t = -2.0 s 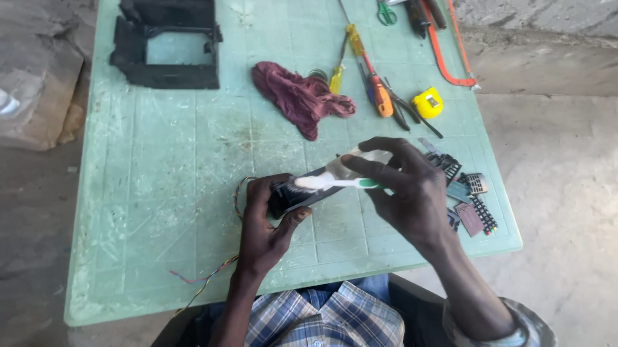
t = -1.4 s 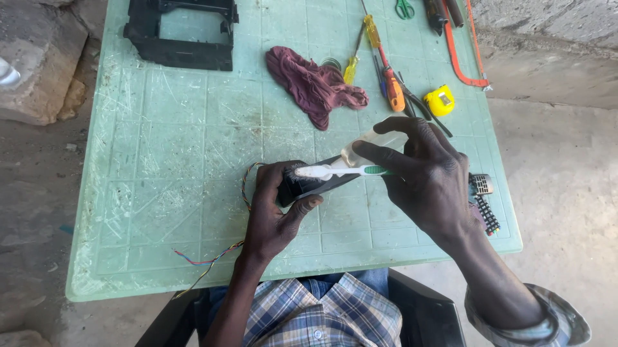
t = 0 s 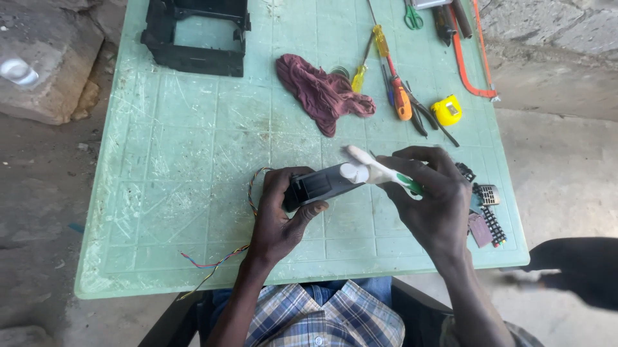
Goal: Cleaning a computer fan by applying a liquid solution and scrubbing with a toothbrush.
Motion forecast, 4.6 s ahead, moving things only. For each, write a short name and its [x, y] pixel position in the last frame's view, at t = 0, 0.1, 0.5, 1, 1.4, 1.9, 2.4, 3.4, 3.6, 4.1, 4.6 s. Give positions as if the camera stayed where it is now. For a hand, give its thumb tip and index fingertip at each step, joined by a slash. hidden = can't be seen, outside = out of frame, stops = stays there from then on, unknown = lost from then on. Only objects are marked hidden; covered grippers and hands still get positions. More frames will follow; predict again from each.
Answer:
black computer fan with wires: [321, 186] [322, 186] [323, 187] [323, 189] [332, 182] [334, 181] [330, 181] [330, 189] [330, 190] [348, 193] [342, 185]
white and green toothbrush: [390, 174] [386, 176] [361, 180] [358, 176] [472, 159] [452, 158] [440, 205] [382, 193] [379, 189] [371, 200] [363, 200]
small clear bottle with white flip cap: [380, 173] [378, 175] [379, 163] [379, 159] [439, 160] [425, 160] [429, 152] stops
left hand: [324, 203]/[313, 178] [325, 203]/[313, 177] [324, 202]/[312, 175] [324, 204]/[312, 178] [322, 204]/[310, 176] [325, 205]/[306, 170] [327, 200]/[308, 174] [336, 219]/[302, 200] [340, 222]/[305, 204] [356, 233]/[327, 213] [355, 222]/[318, 205]
right hand: [379, 177]/[381, 156] [381, 178]/[382, 158] [396, 174]/[367, 162] [393, 172]/[365, 158] [427, 171]/[447, 155] [417, 169]/[434, 155] [459, 221]/[449, 214] [401, 212]/[386, 200] [406, 215]/[384, 194] [378, 274]/[371, 219] [383, 263]/[370, 210]

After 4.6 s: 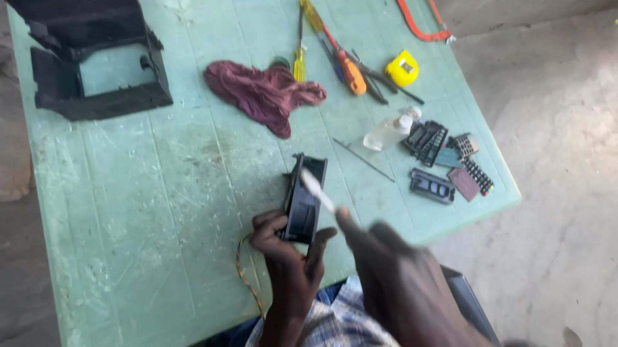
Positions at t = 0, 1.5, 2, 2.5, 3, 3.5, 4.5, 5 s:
white and green toothbrush: [331, 207] [333, 178] [353, 176] [361, 192] [359, 201] [355, 190] [351, 192] [355, 187]
left hand: [328, 233]/[285, 228] [314, 227]/[283, 202] [312, 225]/[283, 200] [311, 222]/[281, 200] [306, 217]/[278, 200] [309, 218]/[274, 195] [309, 218]/[267, 179] [309, 219]/[266, 180]
right hand: [368, 267]/[340, 217] [375, 148]/[322, 174] [388, 151]/[359, 159] [404, 176]/[370, 174] [385, 214]/[368, 199] [389, 201]/[366, 185] [396, 195]/[374, 181] [400, 186]/[375, 171]

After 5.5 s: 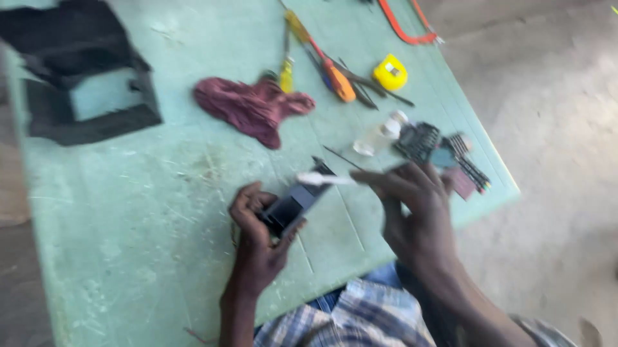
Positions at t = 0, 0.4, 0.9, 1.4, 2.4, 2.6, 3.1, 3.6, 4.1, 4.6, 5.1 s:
black computer fan with wires: [297, 199] [299, 199] [297, 200] [296, 199] [314, 214] [315, 219] [317, 224] [319, 223] [311, 209] [317, 209] [322, 209]
white and green toothbrush: [346, 181] [372, 154] [383, 171] [378, 184] [345, 181] [333, 182] [287, 183] [306, 203] [371, 183] [405, 224] [384, 232]
left hand: [300, 223]/[256, 187] [299, 225]/[258, 189] [298, 225]/[259, 187] [295, 225]/[259, 189] [334, 235]/[324, 201] [326, 246]/[330, 211] [322, 241]/[320, 193] [323, 242]/[320, 198] [329, 240]/[328, 204] [319, 232]/[330, 203] [320, 228]/[335, 203]
right hand: [396, 177]/[366, 167] [401, 166]/[377, 153] [411, 182]/[389, 166] [416, 195]/[396, 181] [352, 160]/[333, 185] [348, 161]/[319, 198] [328, 200]/[321, 202] [300, 192]/[308, 198] [397, 173]/[374, 173] [431, 231]/[404, 218] [405, 233]/[393, 225]

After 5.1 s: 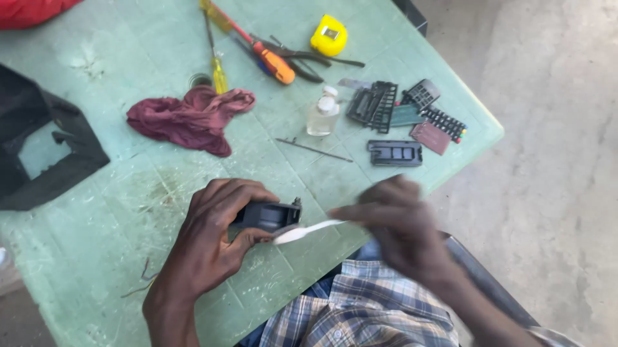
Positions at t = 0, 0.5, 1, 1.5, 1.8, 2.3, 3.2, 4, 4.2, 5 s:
black computer fan with wires: [263, 216] [205, 220] [224, 225] [220, 228] [221, 230] [191, 244] [143, 250] [204, 235] stops
white and green toothbrush: [330, 223] [463, 137] [377, 104] [357, 126] [305, 213] [354, 195] [356, 198] [263, 225] [256, 233] [239, 253]
small clear bottle with white flip cap: [323, 117] [323, 117] [323, 117] [320, 116] [269, 162] [308, 139] [310, 144] [229, 169] [219, 175] [197, 192]
left hand: [266, 235]/[274, 206] [178, 268]/[171, 251] [200, 265]/[182, 233] [205, 267]/[183, 242] [196, 271]/[180, 244] [177, 287]/[167, 261] [152, 289]/[159, 256] [194, 272]/[173, 254] stops
right hand: [354, 217]/[336, 214] [454, 167]/[435, 133] [331, 158]/[353, 103] [308, 133]/[322, 110] [260, 181]/[244, 155] [293, 173]/[290, 130] [299, 176]/[295, 127] [265, 145]/[195, 188] [248, 145]/[182, 198] [203, 192]/[170, 210]

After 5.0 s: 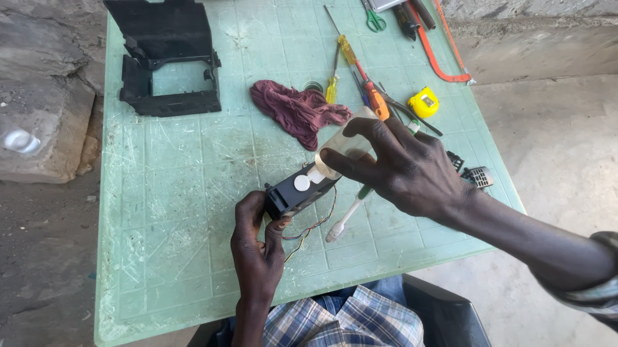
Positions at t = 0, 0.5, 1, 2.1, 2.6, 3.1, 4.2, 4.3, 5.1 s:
black computer fan with wires: [300, 192] [304, 189] [283, 190] [256, 200] [289, 203] stops
white and green toothbrush: [355, 204] [364, 199] [405, 159] [337, 171] [398, 188] [346, 194] [314, 237] [320, 218] [299, 245]
small clear bottle with white flip cap: [343, 147] [349, 150] [394, 139] [388, 140] stops
left hand: [280, 215]/[267, 195] [280, 214]/[269, 195] [261, 221]/[245, 201] [239, 234]/[215, 213] [274, 239]/[248, 219] [285, 233]/[257, 212] [287, 237]/[260, 220] stops
right hand: [351, 148]/[328, 148] [363, 149]/[341, 142] [387, 147]/[402, 128] [335, 151]/[334, 152] [368, 181]/[381, 203] [362, 209]/[359, 201] [338, 238]/[328, 230] [341, 229]/[331, 223] [318, 251]/[307, 246]

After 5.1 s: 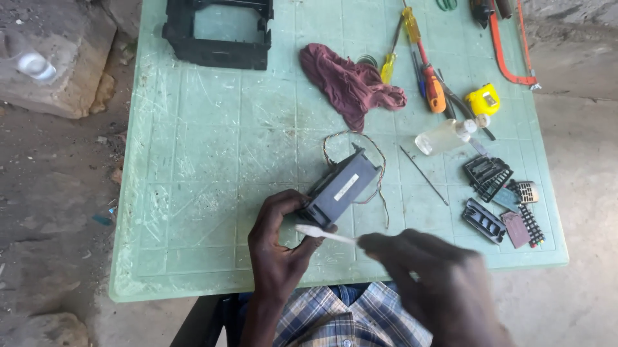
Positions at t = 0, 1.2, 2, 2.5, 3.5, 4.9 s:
black computer fan with wires: [339, 189] [333, 191] [360, 189] [367, 185] stops
white and green toothbrush: [351, 241] [422, 194] [449, 189] [427, 174] [418, 194] [415, 198]
left hand: [328, 224]/[305, 200] [326, 226]/[300, 204] [357, 230]/[322, 162] [385, 198]/[372, 169] [367, 200]/[376, 167] [368, 198]/[378, 169]
right hand: [373, 251]/[361, 244] [435, 211]/[429, 201] [464, 202]/[456, 196] [435, 197]/[427, 186] [428, 203]/[426, 194] [438, 207]/[423, 197]

